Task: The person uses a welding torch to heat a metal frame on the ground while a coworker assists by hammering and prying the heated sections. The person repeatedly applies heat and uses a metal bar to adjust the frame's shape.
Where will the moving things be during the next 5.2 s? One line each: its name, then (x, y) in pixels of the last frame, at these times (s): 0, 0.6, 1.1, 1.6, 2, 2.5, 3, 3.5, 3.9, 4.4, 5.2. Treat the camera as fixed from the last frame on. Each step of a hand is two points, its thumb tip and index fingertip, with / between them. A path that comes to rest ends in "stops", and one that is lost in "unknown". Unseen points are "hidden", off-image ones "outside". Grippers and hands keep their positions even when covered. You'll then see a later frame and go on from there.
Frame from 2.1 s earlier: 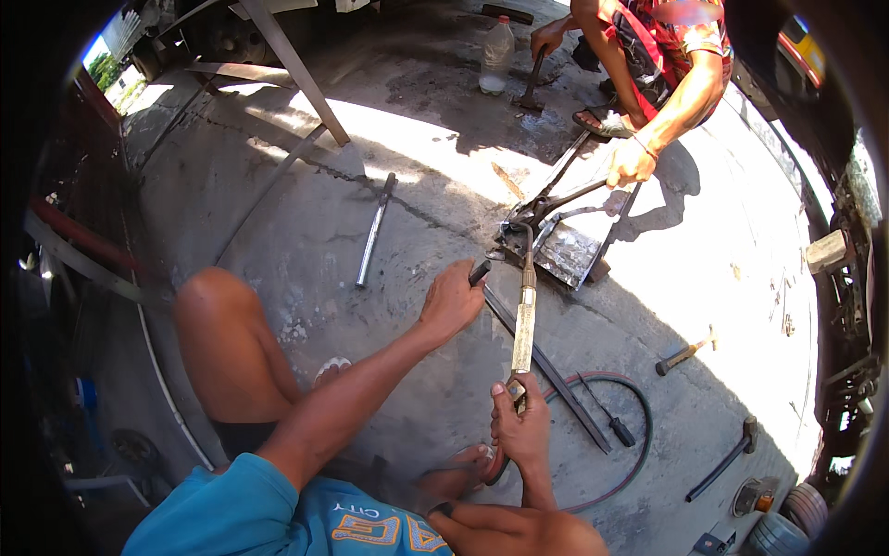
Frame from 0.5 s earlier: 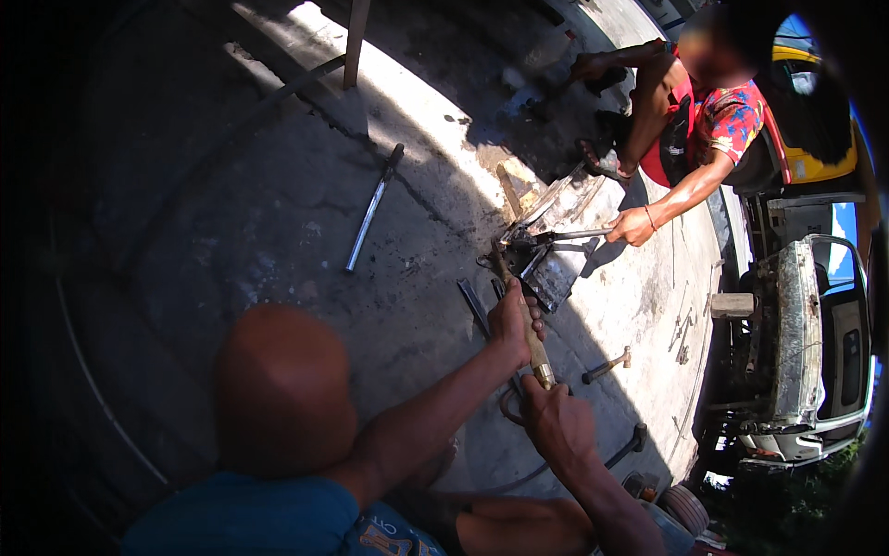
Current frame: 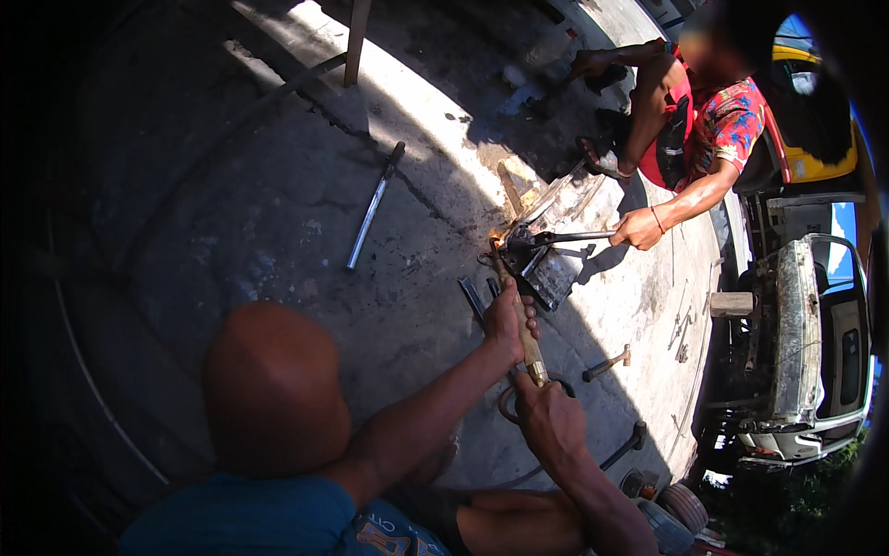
brass welding torch with hose: (525, 334) (521, 333) (520, 334) (521, 336) (518, 336) (511, 328) (508, 326) (514, 334) stops

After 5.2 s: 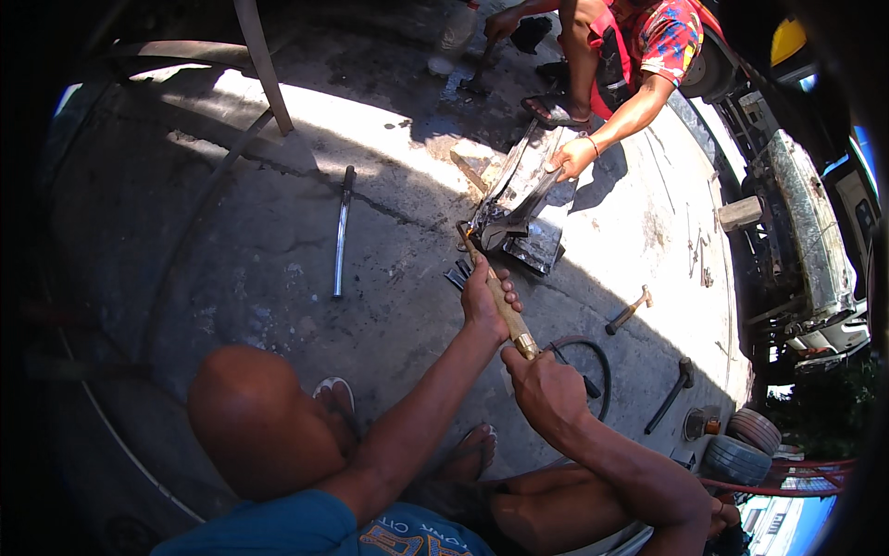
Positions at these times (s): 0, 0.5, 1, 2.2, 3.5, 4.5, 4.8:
brass welding torch with hose: (506, 307) (504, 308) (505, 310) (482, 322) (497, 326) (505, 337) (504, 341)
small black lighter: (463, 270) (462, 271) (464, 269) (463, 281) (485, 276) (496, 290) (495, 298)
left hand: (476, 256)/(504, 273) (475, 259)/(502, 276) (476, 256)/(503, 274) (482, 276)/(482, 298) (507, 283)/(495, 295) (517, 293)/(507, 307) (515, 301)/(508, 314)
right hand: (521, 371)/(523, 367) (517, 371)/(520, 366) (517, 372)/(520, 367) (480, 404)/(492, 354) (491, 385)/(484, 369) (490, 401)/(490, 380) (487, 410)/(491, 384)

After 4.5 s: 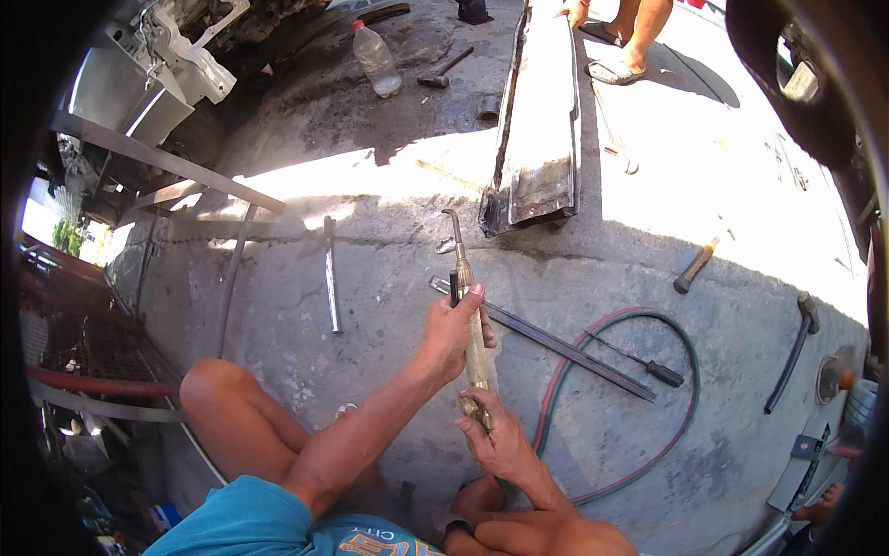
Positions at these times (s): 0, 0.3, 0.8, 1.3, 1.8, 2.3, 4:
brass welding torch with hose: (475, 341) (477, 345) (465, 340) (392, 323) (405, 310) (443, 282) (454, 282)
long dark flat metal bar: (551, 343) (551, 343) (551, 343) (544, 336) (551, 333) (543, 317) (449, 171)
small black lighter: (454, 288) (457, 297) (443, 289) (366, 264) (381, 230) (416, 227) (441, 244)
left hand: (480, 284)/(482, 302) (481, 293)/(486, 310) (466, 283)/(474, 303) (389, 255)/(401, 279) (407, 219)/(416, 249) (435, 216)/(453, 236) (449, 233)/(469, 250)
right hand: (458, 420)/(466, 393) (460, 429)/(470, 398) (456, 426)/(469, 385) (589, 359)/(610, 338) (605, 390)/(619, 369) (621, 403)/(628, 364) (519, 193)/(517, 166)

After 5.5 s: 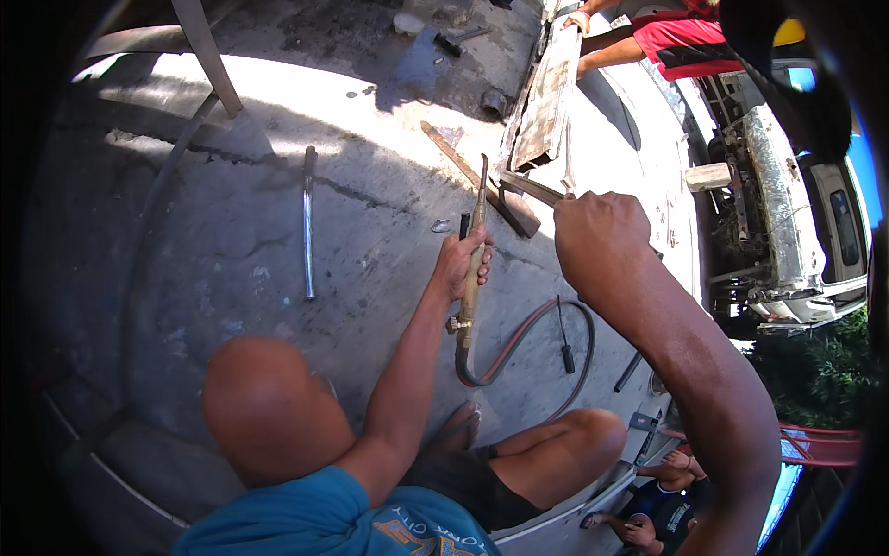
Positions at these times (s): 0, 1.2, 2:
long dark flat metal bar: (549, 196) (547, 193) (585, 229)
right hand: (587, 235)/(586, 237) (590, 231)/(587, 230) (639, 280)/(630, 258)

